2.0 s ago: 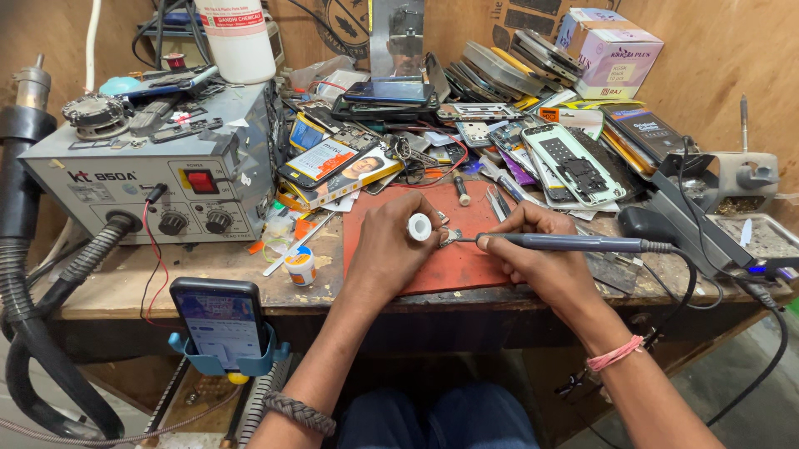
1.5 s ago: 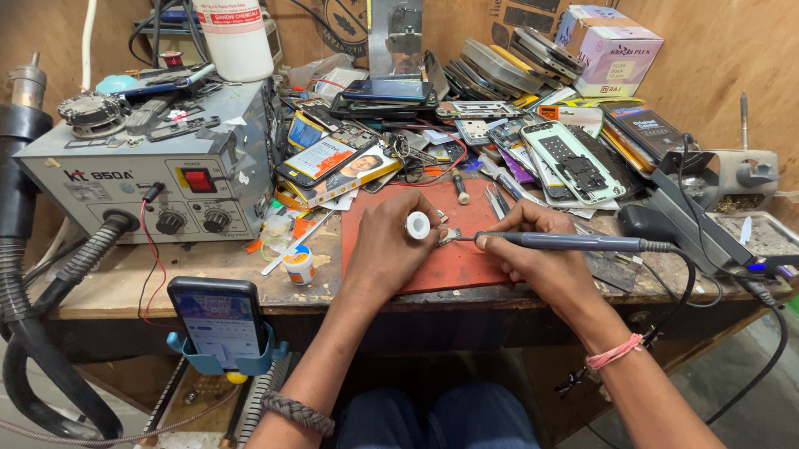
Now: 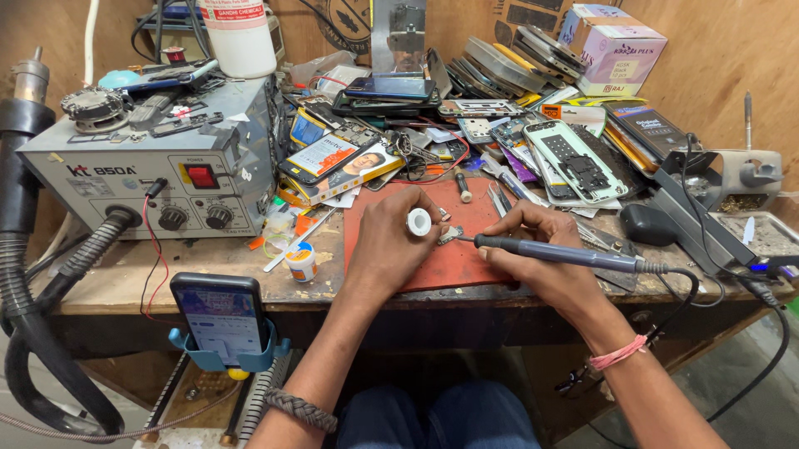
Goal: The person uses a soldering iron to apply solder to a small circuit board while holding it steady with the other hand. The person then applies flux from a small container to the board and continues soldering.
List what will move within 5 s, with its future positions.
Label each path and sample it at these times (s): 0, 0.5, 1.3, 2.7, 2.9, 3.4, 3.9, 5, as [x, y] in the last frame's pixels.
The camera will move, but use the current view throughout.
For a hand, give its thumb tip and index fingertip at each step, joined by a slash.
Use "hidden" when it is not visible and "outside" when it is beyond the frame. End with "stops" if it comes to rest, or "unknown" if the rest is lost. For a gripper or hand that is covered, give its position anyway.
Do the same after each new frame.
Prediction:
blue-grey soldering iron: [558, 252] [559, 251] [561, 251] [559, 251] [563, 248] [576, 235] [569, 237] [560, 252]
left hand: [444, 226]/[432, 219] [443, 225]/[431, 219] [444, 226]/[431, 219] [442, 224]/[431, 219] [443, 226]/[430, 220] [433, 217]/[423, 205] stops
right hand: [487, 251]/[492, 239] [485, 249]/[493, 239] [486, 248]/[495, 240] [485, 249]/[494, 240] [488, 243]/[497, 237] [497, 229]/[505, 232] [489, 232]/[496, 235] [482, 244]/[491, 241]

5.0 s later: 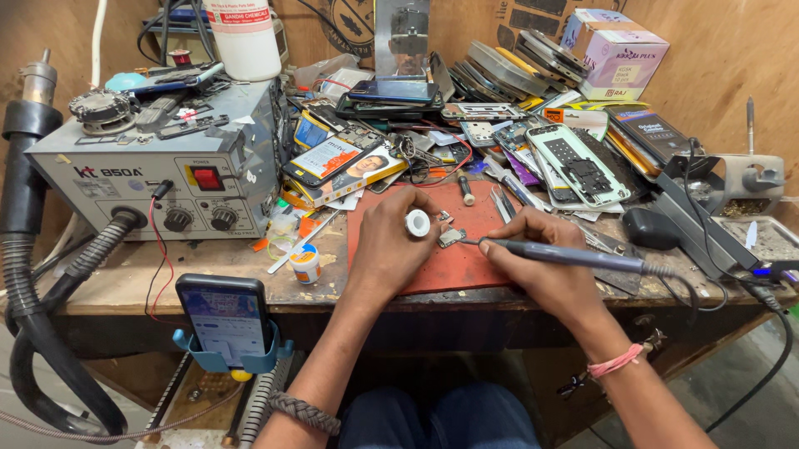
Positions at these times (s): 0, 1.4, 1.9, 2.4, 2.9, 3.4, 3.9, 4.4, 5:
blue-grey soldering iron: [563, 254] outside outside outside outside outside outside [553, 237] [514, 238]
left hand: [441, 224]/[430, 212] [436, 221]/[423, 211] [438, 224]/[425, 214] [438, 224]/[425, 215] [437, 224]/[424, 216] [437, 226]/[424, 216] [436, 218]/[417, 207] [430, 213]/[419, 207] [427, 214]/[420, 216]
right hand: [485, 245]/[495, 243] [735, 223]/[744, 219] [781, 211]/[790, 217] [757, 191]/[763, 203] [754, 221]/[767, 206] [763, 204]/[772, 204] [798, 206]/[796, 190] [488, 210]/[485, 200] [462, 247]/[476, 196]

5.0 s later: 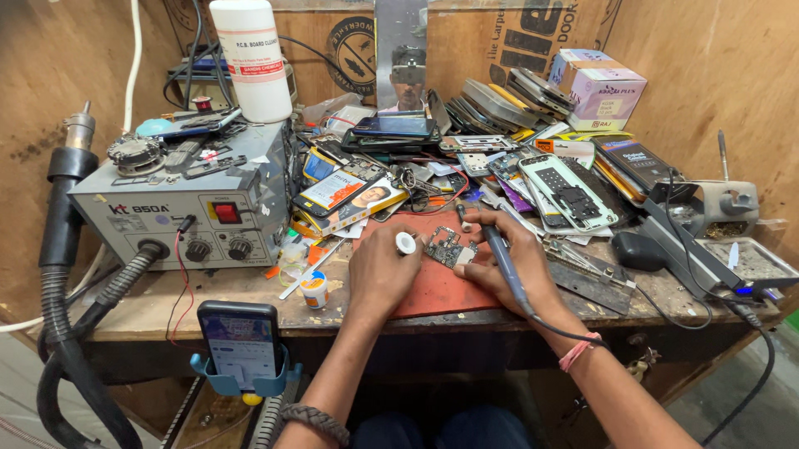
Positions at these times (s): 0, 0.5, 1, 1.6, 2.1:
blue-grey soldering iron: [502, 259] [532, 260] [568, 255] [546, 258] [526, 263]
white-capped solder wire tube: [404, 243] [405, 241] [464, 234] [418, 242] [406, 253]
small circuit board: [448, 249] [463, 240] [530, 220] [473, 238] [455, 258]
short dark cylindrical metal tool: [462, 216] [462, 216] [453, 229] [442, 246] hidden
left hand: [423, 239]/[417, 241] [424, 236]/[418, 236] [469, 235]/[466, 210] [432, 251]/[425, 245] [433, 265]/[427, 254]
right hand: [455, 269]/[466, 222] [481, 245]/[488, 213] [527, 221]/[550, 197] [493, 235]/[503, 211] [472, 246]/[474, 228]

